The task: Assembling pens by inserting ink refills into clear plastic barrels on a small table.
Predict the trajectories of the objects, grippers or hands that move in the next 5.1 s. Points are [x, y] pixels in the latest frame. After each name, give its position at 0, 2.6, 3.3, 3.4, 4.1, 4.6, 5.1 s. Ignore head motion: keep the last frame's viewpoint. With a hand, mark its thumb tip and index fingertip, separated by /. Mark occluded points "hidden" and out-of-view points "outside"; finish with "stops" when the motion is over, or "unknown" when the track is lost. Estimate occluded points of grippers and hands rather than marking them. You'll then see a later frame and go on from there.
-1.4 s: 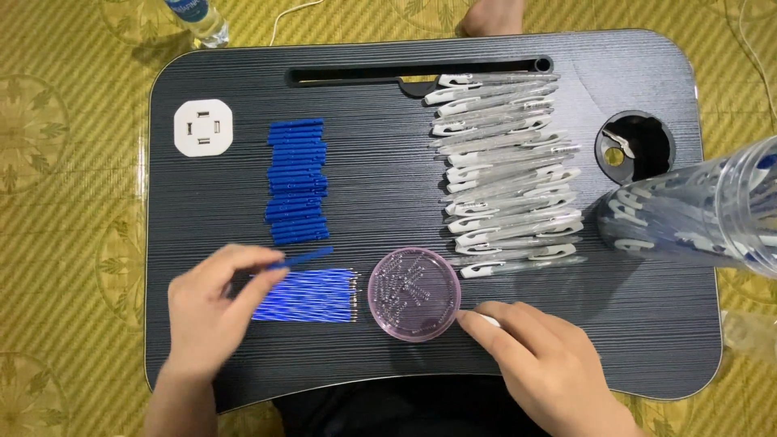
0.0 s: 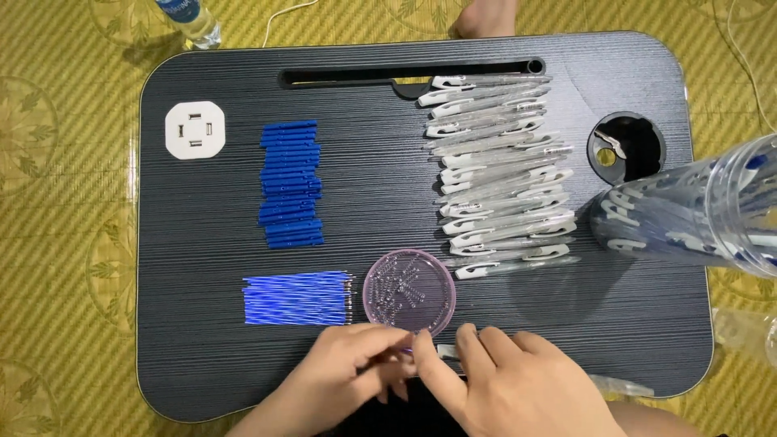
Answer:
clear pen barrel with white clip: hidden [624, 359] [433, 380] [495, 341] [531, 292] [523, 292] [493, 367]
blue plastic pen plunger: hidden [500, 324] [365, 343] [367, 338] [287, 228] [286, 218] hidden
blue ink refill: [410, 351] [299, 285] hidden hidden hidden hidden hidden
left hand: [398, 374]/[419, 343] [322, 314]/[322, 288] [366, 339]/[366, 339] [338, 337]/[336, 338] [264, 241]/[260, 232] [263, 235]/[256, 216] [374, 337]/[407, 324]
right hand: [459, 374]/[428, 325] [674, 378]/[630, 366] [503, 398]/[498, 397] [555, 350]/[540, 349] [591, 270]/[573, 280] [585, 276]/[568, 279] [517, 385]/[508, 364]

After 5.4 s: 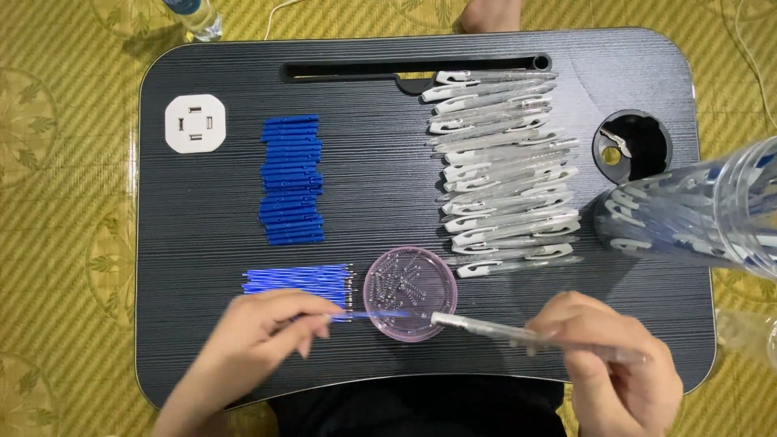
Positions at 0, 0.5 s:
clear pen barrel with white clip: [534, 337] [583, 277]
blue ink refill: [358, 316] [308, 277]
left hand: [319, 324]/[340, 315] [283, 285]/[285, 277]
right hand: [563, 354]/[556, 336] [571, 279]/[616, 270]

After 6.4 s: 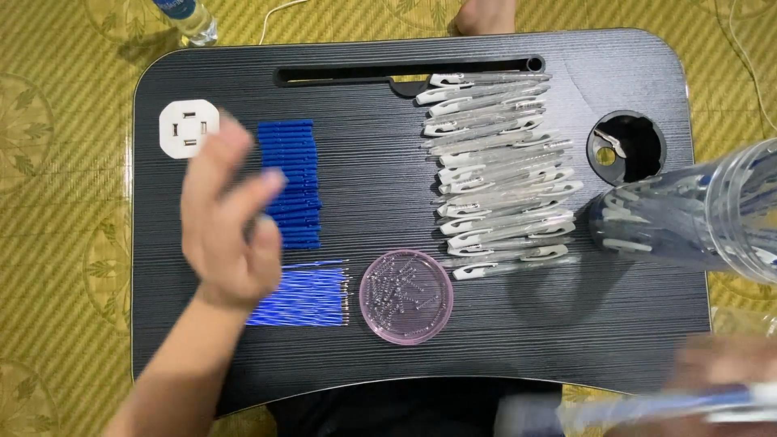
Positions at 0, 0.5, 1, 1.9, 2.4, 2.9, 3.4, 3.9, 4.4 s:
clear pen barrel with white clip: [668, 404] [434, 372] [443, 361] hidden hidden [480, 362] [509, 346] [466, 361] [516, 334]
blue plastic pen plunger: hidden hidden [416, 353] [285, 234] [286, 246] stops
blue ink refill: hidden hidden hidden hidden hidden [404, 351] [299, 289] [313, 303] [294, 286]
left hand: [274, 212]/[281, 170] [426, 379]/[427, 362] [426, 359]/[414, 346] [259, 245]/[255, 232] [259, 233]/[255, 215] [378, 362]/[380, 317] [241, 304]/[233, 289] [262, 317]/[257, 304] [236, 303]/[230, 290]
right hand: outside/[722, 361] [438, 378]/[436, 377] [435, 376]/[421, 350] [468, 335]/[444, 304] [464, 337]/[444, 305] [430, 381]/[379, 339] [456, 354]/[421, 302] [407, 360]/[378, 323] [455, 347]/[446, 293]

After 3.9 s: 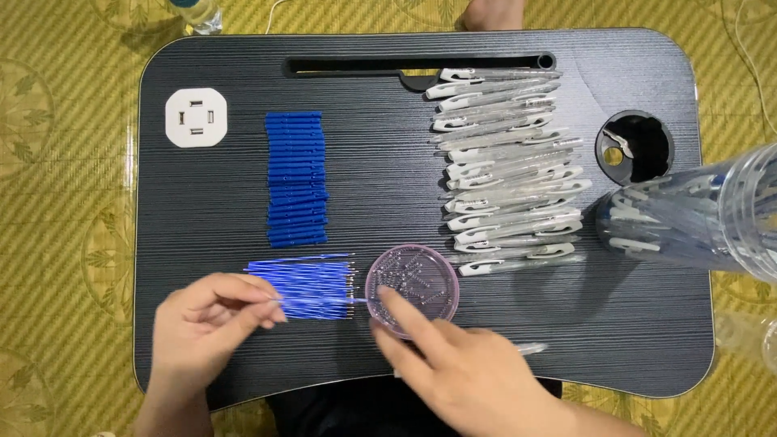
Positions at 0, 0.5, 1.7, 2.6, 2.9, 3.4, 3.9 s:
clear pen barrel with white clip: [474, 359] [523, 333] [516, 273] stops
blue ink refill: [318, 300] [298, 283] hidden hidden hidden hidden hidden
round pink dish of springs: [412, 290] [412, 290] [412, 290] [412, 290] [412, 290] [412, 295] [393, 288]
left hand: [266, 314]/[262, 300] [240, 299]/[235, 287] [241, 272]/[239, 250] [370, 329]/[360, 281] [369, 324]/[353, 280] [443, 359]/[418, 247] [432, 353]/[391, 231]
right hand: [412, 358]/[384, 321] [460, 346]/[452, 292] [756, 289]/[727, 315] [748, 239]/[725, 225] [717, 237]/[714, 205] [709, 237]/[717, 189] [703, 246]/[711, 180]

